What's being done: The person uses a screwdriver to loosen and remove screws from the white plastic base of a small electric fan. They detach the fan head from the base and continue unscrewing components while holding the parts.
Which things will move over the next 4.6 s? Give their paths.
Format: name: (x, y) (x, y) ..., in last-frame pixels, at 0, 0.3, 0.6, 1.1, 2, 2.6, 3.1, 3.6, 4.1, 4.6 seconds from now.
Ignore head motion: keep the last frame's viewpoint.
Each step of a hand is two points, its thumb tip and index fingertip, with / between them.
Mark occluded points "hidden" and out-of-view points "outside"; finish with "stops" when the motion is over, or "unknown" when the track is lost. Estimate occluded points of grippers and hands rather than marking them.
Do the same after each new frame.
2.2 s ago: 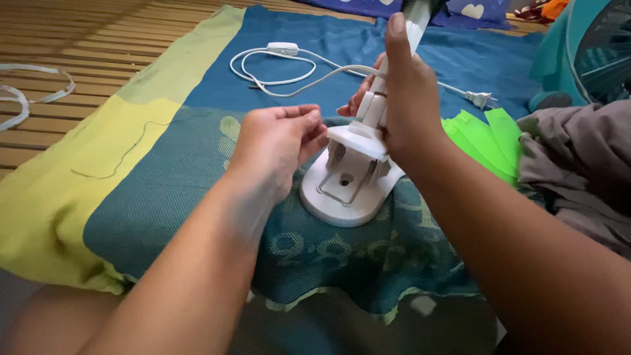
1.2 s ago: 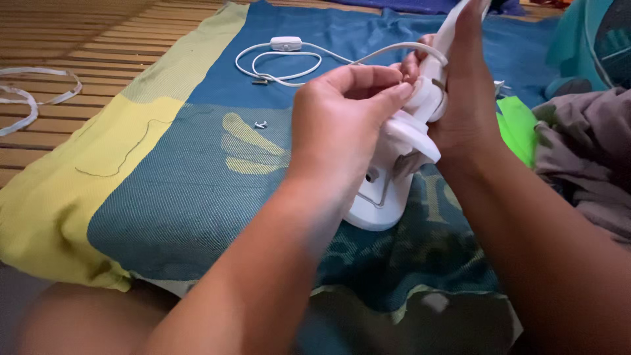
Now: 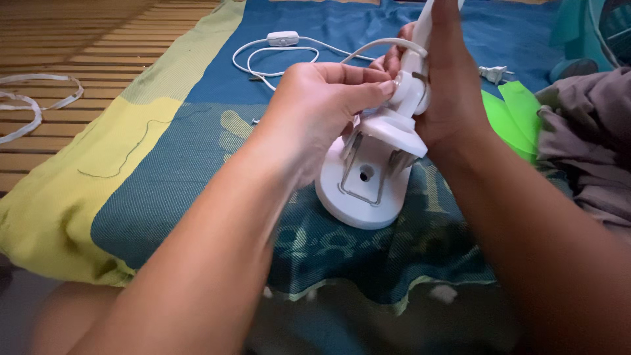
white and green clip fan: (396, 118) (396, 118) (392, 117) (385, 118) (377, 130) (354, 119) (327, 93) (319, 89) (325, 94) (345, 85)
left hand: (390, 86)/(390, 87) (390, 81)/(393, 88) (384, 85)/(386, 83) (376, 85)/(382, 91) (393, 116)/(364, 110) (352, 99)/(334, 118) (319, 69)/(320, 84) (295, 70)/(309, 86) (317, 66)/(324, 90) (332, 61)/(343, 71)
right hand: (453, 5)/(404, 35) outside/(405, 40) outside/(399, 42) outside/(392, 46) outside/(360, 51) (363, 59)/(342, 57) (321, 37)/(322, 59) (303, 46)/(316, 74) (315, 42)/(323, 68) (335, 51)/(327, 76)

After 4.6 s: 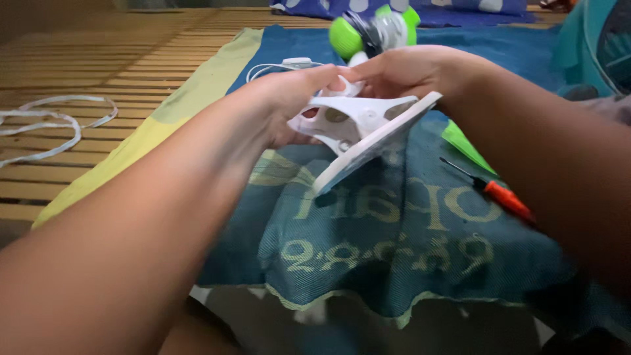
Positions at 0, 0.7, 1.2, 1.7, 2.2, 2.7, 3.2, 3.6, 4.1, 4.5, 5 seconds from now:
white and green clip fan: (355, 104) (368, 93) (361, 104) (373, 105) (370, 97) stops
orange-handled screwdriver: (496, 192) (496, 192) (496, 192) (496, 192) (496, 192) (496, 192) (496, 192) (496, 192) (496, 192) (517, 143) (452, 41)
brass screw: hidden hidden hidden hidden (381, 46) (371, 54) (367, 62) (364, 67) stops
left hand: (342, 83)/(352, 91) (355, 76)/(355, 97) (350, 76)/(357, 85) (356, 88)/(357, 106) (351, 63)/(352, 95) (351, 58)/(353, 87) (359, 54)/(357, 84) (351, 67)/(349, 96) (353, 66)/(351, 100) (356, 64)/(353, 99) (354, 63)/(349, 95)
right hand: (345, 73)/(339, 95) (270, 68)/(265, 74) (273, 107)/(272, 102) outside (392, 51)/(379, 47) (379, 59)/(371, 60) (373, 62)/(368, 66) (434, 26)/(430, 24) (503, 210)/(524, 208) (505, 171)/(517, 166) (483, 32)/(483, 32)

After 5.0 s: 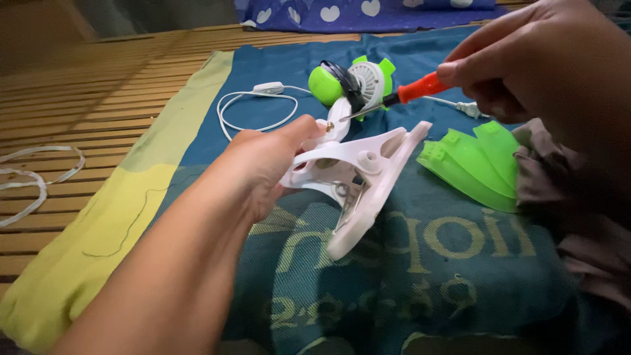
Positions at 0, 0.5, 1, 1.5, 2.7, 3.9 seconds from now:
orange-handled screwdriver: (418, 89) (414, 87) (411, 84) (405, 84) (389, 75) (397, 83)
right hand: (448, 81)/(449, 76) (448, 68)/(442, 68) (446, 65)/(440, 63) (434, 71)/(429, 68) (408, 60)/(419, 68) (398, 53)/(429, 86)

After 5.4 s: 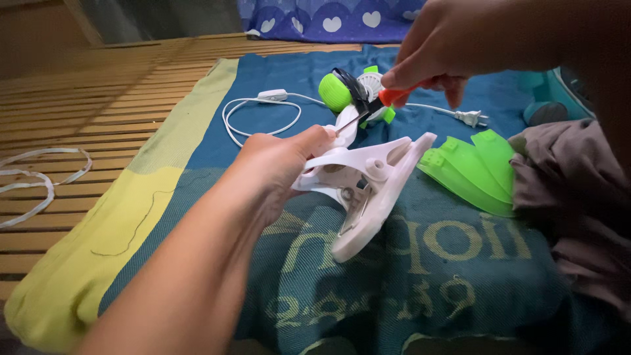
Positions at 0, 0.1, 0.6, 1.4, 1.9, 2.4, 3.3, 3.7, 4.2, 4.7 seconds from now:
white and green clip fan: (347, 152) (348, 152) (344, 152) (344, 152) (332, 170) (328, 175) (315, 172) (320, 175) (319, 170) (320, 176)
orange-handled screwdriver: (389, 97) (389, 96) (379, 97) (382, 90) (398, 155) (390, 167) (374, 162) (382, 174) (371, 159) (387, 172)
brass screw: (335, 133) (336, 133) (331, 133) (330, 145) (329, 153) (327, 156) (311, 154) (316, 156) (314, 149) (318, 156)
left hand: (331, 132)/(329, 155) (331, 134)/(331, 155) (324, 131)/(328, 155) (326, 125)/(325, 142) (322, 153)/(315, 160) (318, 158)/(312, 161) (305, 155)/(304, 157) (307, 157)/(304, 161) (307, 151)/(303, 156) (311, 158)/(303, 164)
right hand: (388, 81)/(412, 92) (386, 82)/(402, 87) (382, 90)/(405, 91) (382, 85)/(397, 81) (392, 176)/(408, 167) (374, 170)/(396, 190) (371, 181)/(379, 165) (362, 164)/(358, 205) (361, 176)/(384, 189) (361, 185)/(348, 164)

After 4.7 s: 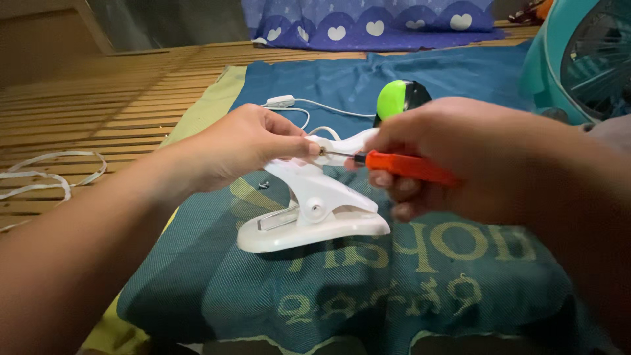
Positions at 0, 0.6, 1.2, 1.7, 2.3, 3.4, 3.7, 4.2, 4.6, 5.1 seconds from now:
white and green clip fan: (323, 170) (329, 169) stops
orange-handled screwdriver: (385, 162) (376, 155) (385, 177) (355, 166) (378, 174) (377, 177) (386, 174) (387, 159) (396, 174) (383, 174)
left hand: (315, 152)/(308, 159) (319, 151)/(313, 160) (316, 151)/(314, 148) (325, 152)/(317, 149) (324, 151)/(321, 144) (321, 150)/(313, 153) (322, 148)/(314, 152) (323, 150)/(312, 151) (325, 152)/(315, 152) (325, 156)/(312, 158)
right hand: (359, 173)/(349, 156) (390, 149)/(383, 147) (378, 164)/(366, 182) (354, 184)/(368, 199) (387, 160)/(364, 174) (406, 171)/(363, 184) (398, 165)/(370, 179) (380, 171)/(395, 165) (403, 158)/(378, 180) (379, 188)/(371, 195)

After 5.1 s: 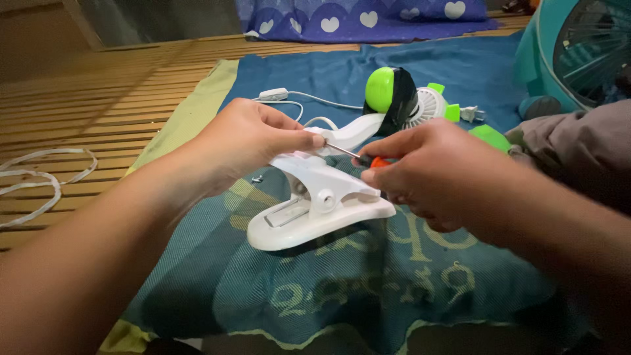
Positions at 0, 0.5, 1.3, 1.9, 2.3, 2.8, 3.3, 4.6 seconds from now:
orange-handled screwdriver: (379, 164) (378, 175) (396, 166) (387, 169) (390, 175) (389, 177) (395, 184) (406, 182)
brass screw: (325, 143) (328, 145) (328, 143) (328, 146) (328, 144) (331, 148) (333, 150) (333, 154)
right hand: (374, 178)/(366, 186) (380, 151)/(371, 182) (377, 146)/(379, 187) (383, 161)/(375, 182) (395, 156)/(369, 184) (395, 158)/(392, 177) (379, 163)/(368, 199) (388, 158)/(374, 166)

